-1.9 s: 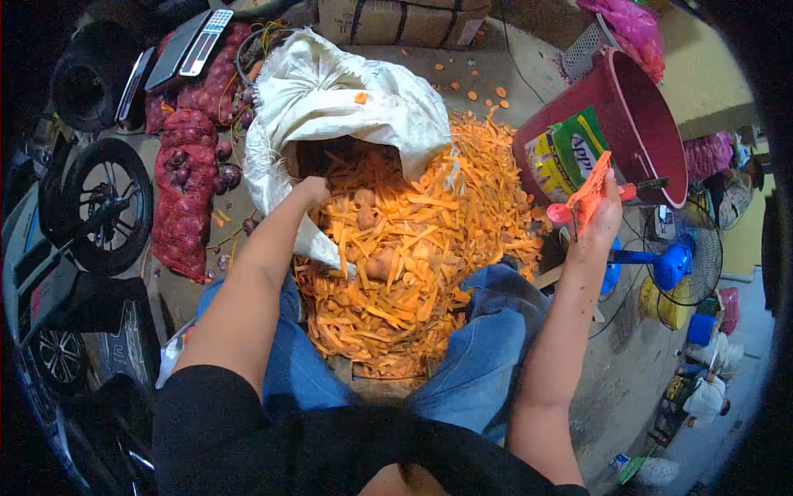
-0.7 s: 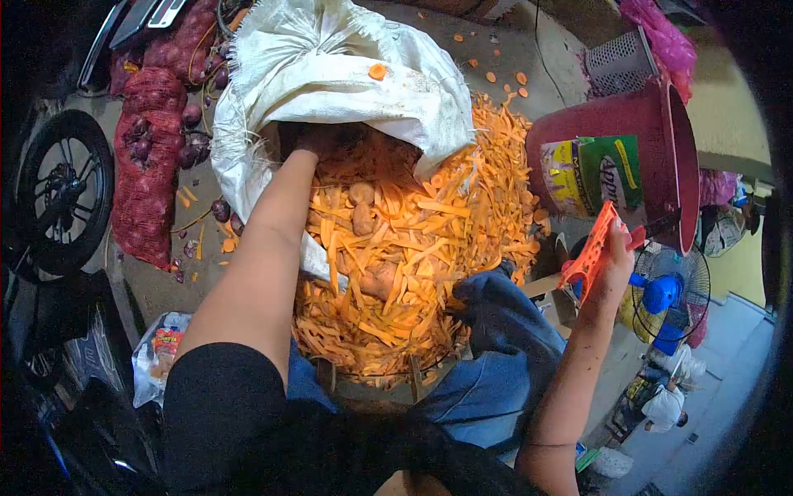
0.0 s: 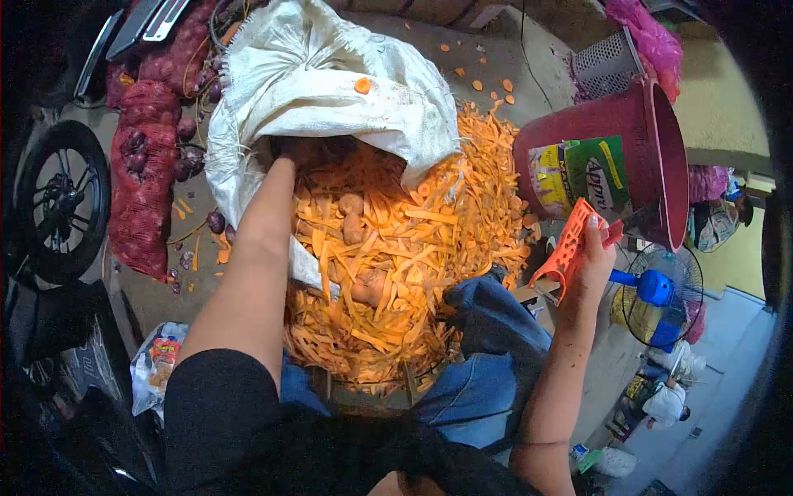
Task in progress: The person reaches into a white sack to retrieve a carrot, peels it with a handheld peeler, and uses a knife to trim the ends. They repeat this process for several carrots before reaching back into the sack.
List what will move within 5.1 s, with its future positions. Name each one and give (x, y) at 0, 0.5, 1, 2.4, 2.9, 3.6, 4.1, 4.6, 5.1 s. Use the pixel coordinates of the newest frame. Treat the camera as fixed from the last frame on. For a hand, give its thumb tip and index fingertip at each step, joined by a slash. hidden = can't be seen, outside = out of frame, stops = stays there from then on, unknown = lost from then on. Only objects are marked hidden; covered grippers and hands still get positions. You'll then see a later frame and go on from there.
large carrot: hidden (375, 198) (456, 370) (454, 298) (449, 307) (456, 324) (448, 321) (449, 323) (445, 299)
orange plastic peeler: (565, 249) (572, 257) (542, 251) (551, 243) (482, 255) (525, 224) (511, 254) (505, 259) (517, 260)
small knife with red handle: (624, 224) (627, 245) (620, 226) (627, 234) (561, 207) (593, 207) (587, 233) (579, 235) (611, 225)
left hand: (308, 148)/(306, 145) (357, 180)/(384, 197) (448, 363)/(496, 338) (455, 264)/(481, 275) (455, 251)/(484, 265) (463, 288)/(479, 298) (463, 287)/(471, 291) (454, 276)/(476, 286) (455, 264)/(479, 274)
right hand: (593, 216)/(589, 221) (602, 234)/(594, 242) (588, 219)/(563, 205) (597, 217)/(576, 228) (536, 211)/(519, 222) (580, 195)/(563, 201) (579, 220)/(554, 219) (569, 223)/(552, 224) (576, 220)/(549, 228)

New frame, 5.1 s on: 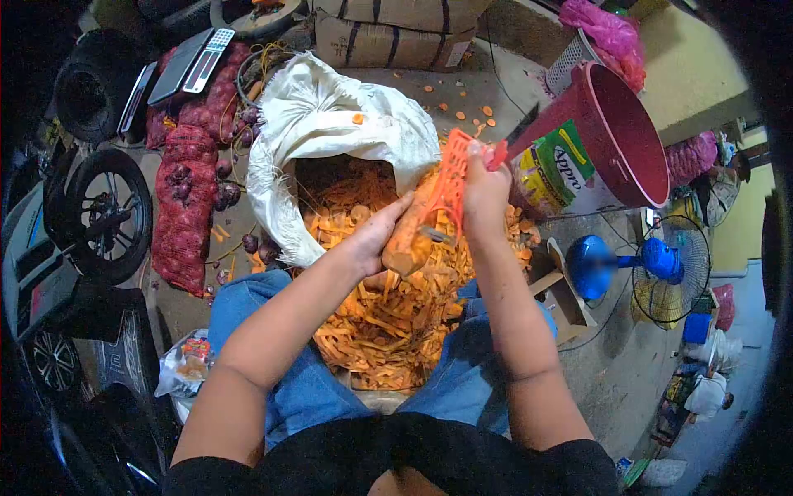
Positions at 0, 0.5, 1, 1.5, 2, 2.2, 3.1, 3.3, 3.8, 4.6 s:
large carrot: (413, 228) (413, 230) (405, 214) (408, 227) (405, 229) (398, 228) (416, 244) (414, 229) (399, 230) (403, 242)
orange plastic peeler: (449, 182) (433, 196) (428, 193) (431, 194) (440, 179) (420, 193) (455, 178) (498, 162) (416, 204) (413, 200)
small knife with red handle: (508, 143) (489, 149) (484, 147) (476, 150) (502, 138) (475, 147) (507, 151) (552, 147) (466, 156) (456, 165)
left hand: (412, 197)/(436, 210) (417, 195)/(442, 210) (400, 179)/(426, 188) (405, 187)/(432, 198) (405, 192)/(427, 208) (402, 187)/(428, 200) (423, 207)/(438, 227) (417, 200)/(433, 219) (403, 190)/(424, 199) (413, 196)/(431, 207)
right hand: (476, 144)/(466, 159) (465, 153)/(457, 171) (453, 151)/(443, 166) (453, 155)/(448, 171) (469, 137)/(458, 153) (445, 148)/(437, 162) (487, 147)/(481, 157) (525, 142)/(514, 153) (442, 160)/(438, 172) (435, 159)/(435, 168)

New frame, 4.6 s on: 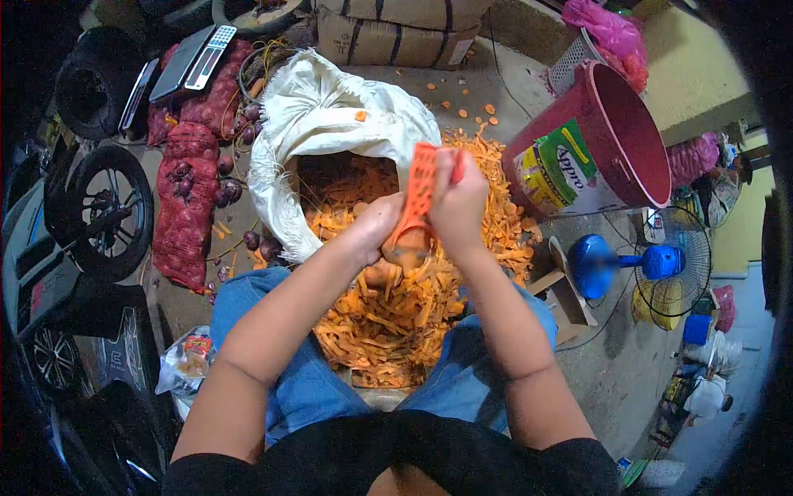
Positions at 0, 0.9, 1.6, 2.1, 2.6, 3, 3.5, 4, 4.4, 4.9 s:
large carrot: (406, 239) (417, 233) (419, 232) (407, 215) (420, 238) (408, 213) (405, 181) (426, 241) (370, 197) (375, 181)
orange plastic peeler: (416, 197) (511, 155) (484, 160) (449, 175) (523, 155) (450, 174) (442, 223) (451, 198) (414, 208) (429, 241)
small knife with red handle: (460, 162) (558, 143) (534, 144) (511, 131) (570, 153) (507, 133) (432, 182) (455, 175) (422, 167) (398, 215)
left hand: (416, 193)/(435, 204) (415, 205)/(435, 208) (415, 203)/(436, 213) (406, 186)/(426, 205) (423, 208)/(440, 228) (403, 182)/(427, 195) (422, 198)/(412, 184) (435, 263)/(441, 219) (363, 164)/(396, 179) (356, 153)/(385, 159)
right hand: (439, 156)/(439, 165) (536, 136)/(524, 145) (515, 137)/(504, 148) (482, 134)/(472, 149) (550, 141)/(538, 152) (479, 134)/(471, 151) (448, 198)/(453, 193) (450, 188)/(448, 193) (417, 182)/(416, 180) (418, 217)/(430, 207)

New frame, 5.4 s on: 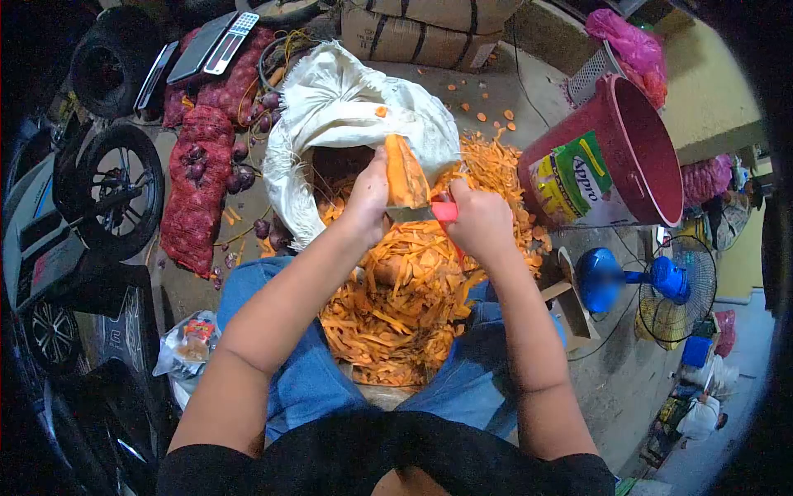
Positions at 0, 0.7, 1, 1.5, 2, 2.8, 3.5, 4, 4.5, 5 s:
large carrot: (405, 175) (412, 181) (419, 184) (425, 225) (394, 177) (394, 173) (398, 174) (400, 174) (404, 180) (409, 190)
orange plastic peeler: (456, 246) (450, 232) (453, 230) (463, 198) (436, 240) (442, 250) (443, 246) (442, 234) stops
small knife with red handle: (425, 213) (432, 203) (433, 190) (473, 164) (409, 203) (410, 213) (411, 209) (414, 207) (422, 205) (427, 196)
left hand: (373, 144)/(404, 151) (399, 152)/(426, 162) (398, 150)/(426, 159) (415, 190)/(436, 205) (374, 146)/(405, 160) (375, 142)/(406, 157) unknown
right hand: (444, 206)/(459, 202) (447, 202)/(454, 193) (447, 197)/(455, 186) (472, 181)/(476, 183) (425, 211)/(441, 204) (434, 216)/(445, 210) (436, 213)/(445, 204) (438, 208)/(446, 202) (436, 195)/(447, 195) (446, 190)/(456, 192)

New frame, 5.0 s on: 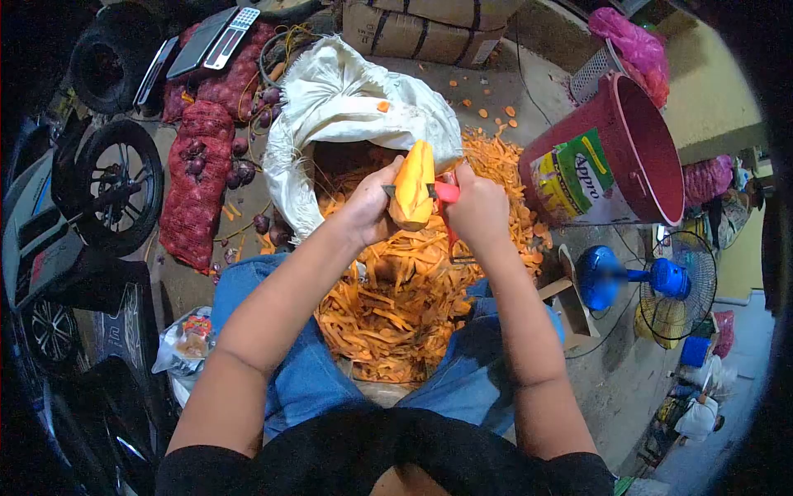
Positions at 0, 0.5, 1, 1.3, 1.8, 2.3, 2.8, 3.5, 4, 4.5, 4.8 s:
large carrot: (413, 185) (405, 193) (399, 171) (402, 169) (399, 167) (407, 165) (412, 164) (419, 182) (418, 180) (414, 162) (419, 162)
orange plastic peeler: (449, 226) (469, 193) (444, 239) (445, 240) (444, 237) (451, 235) (453, 232) (458, 231) (453, 227) (446, 224) (445, 219)
small knife with red handle: (430, 191) (477, 149) (415, 204) (416, 207) (416, 204) (423, 207) (433, 200) (438, 202) (440, 190) (431, 172) (437, 173)
left hand: (401, 157)/(432, 169) (394, 165)/(424, 174) (383, 147)/(415, 160) (386, 144)/(418, 157) (380, 143)/(413, 153) (386, 141)/(417, 151) (391, 140)/(422, 149) (410, 150)/(440, 166) (413, 156)/(437, 174) (423, 166)/(425, 160) (431, 181)/(427, 168)
right hand: (450, 185)/(459, 187) (479, 170)/(482, 167) (431, 212)/(448, 206) (440, 217)/(450, 206) (440, 212)/(449, 201) (440, 197)/(455, 198) (446, 197)/(459, 195) (451, 200)/(459, 191) (453, 199)/(460, 190) (451, 188)/(461, 188) (450, 185)/(458, 178)

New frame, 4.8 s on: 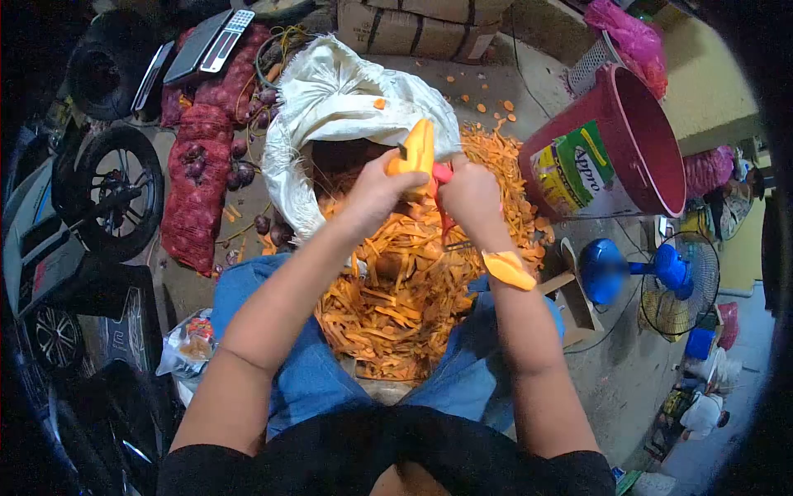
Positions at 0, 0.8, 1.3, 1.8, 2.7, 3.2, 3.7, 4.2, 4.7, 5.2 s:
large carrot: (414, 157) (395, 185) (374, 140) (389, 160) (412, 171) (410, 176) (409, 167) (414, 181) (414, 238) (408, 175)
orange plastic peeler: (444, 215) (462, 185) (465, 202) (448, 211) (423, 226) (440, 214) (447, 228) (441, 232) (448, 211) (457, 221)
small knife with red handle: (434, 169) (479, 145) (476, 143) (458, 168) (456, 170) (454, 171) (434, 184) (434, 195) (455, 171) (469, 181)
left hand: (426, 176)/(423, 163) (401, 219)/(399, 182) (369, 138)/(384, 145) (383, 179)/(382, 147) (408, 175)/(400, 153) (424, 200)/(420, 161) (425, 190)/(414, 158) (427, 204)/(419, 175) (429, 266)/(439, 220) (433, 200)/(419, 179)
right hand: (447, 180)/(455, 173) (468, 157)/(477, 166) (462, 157)/(468, 171) (447, 179)/(447, 179) (420, 160)/(407, 157) (443, 175)/(446, 177) (448, 202)/(457, 192) (439, 202)/(450, 198) (448, 183)/(452, 190) (464, 190)/(467, 190)

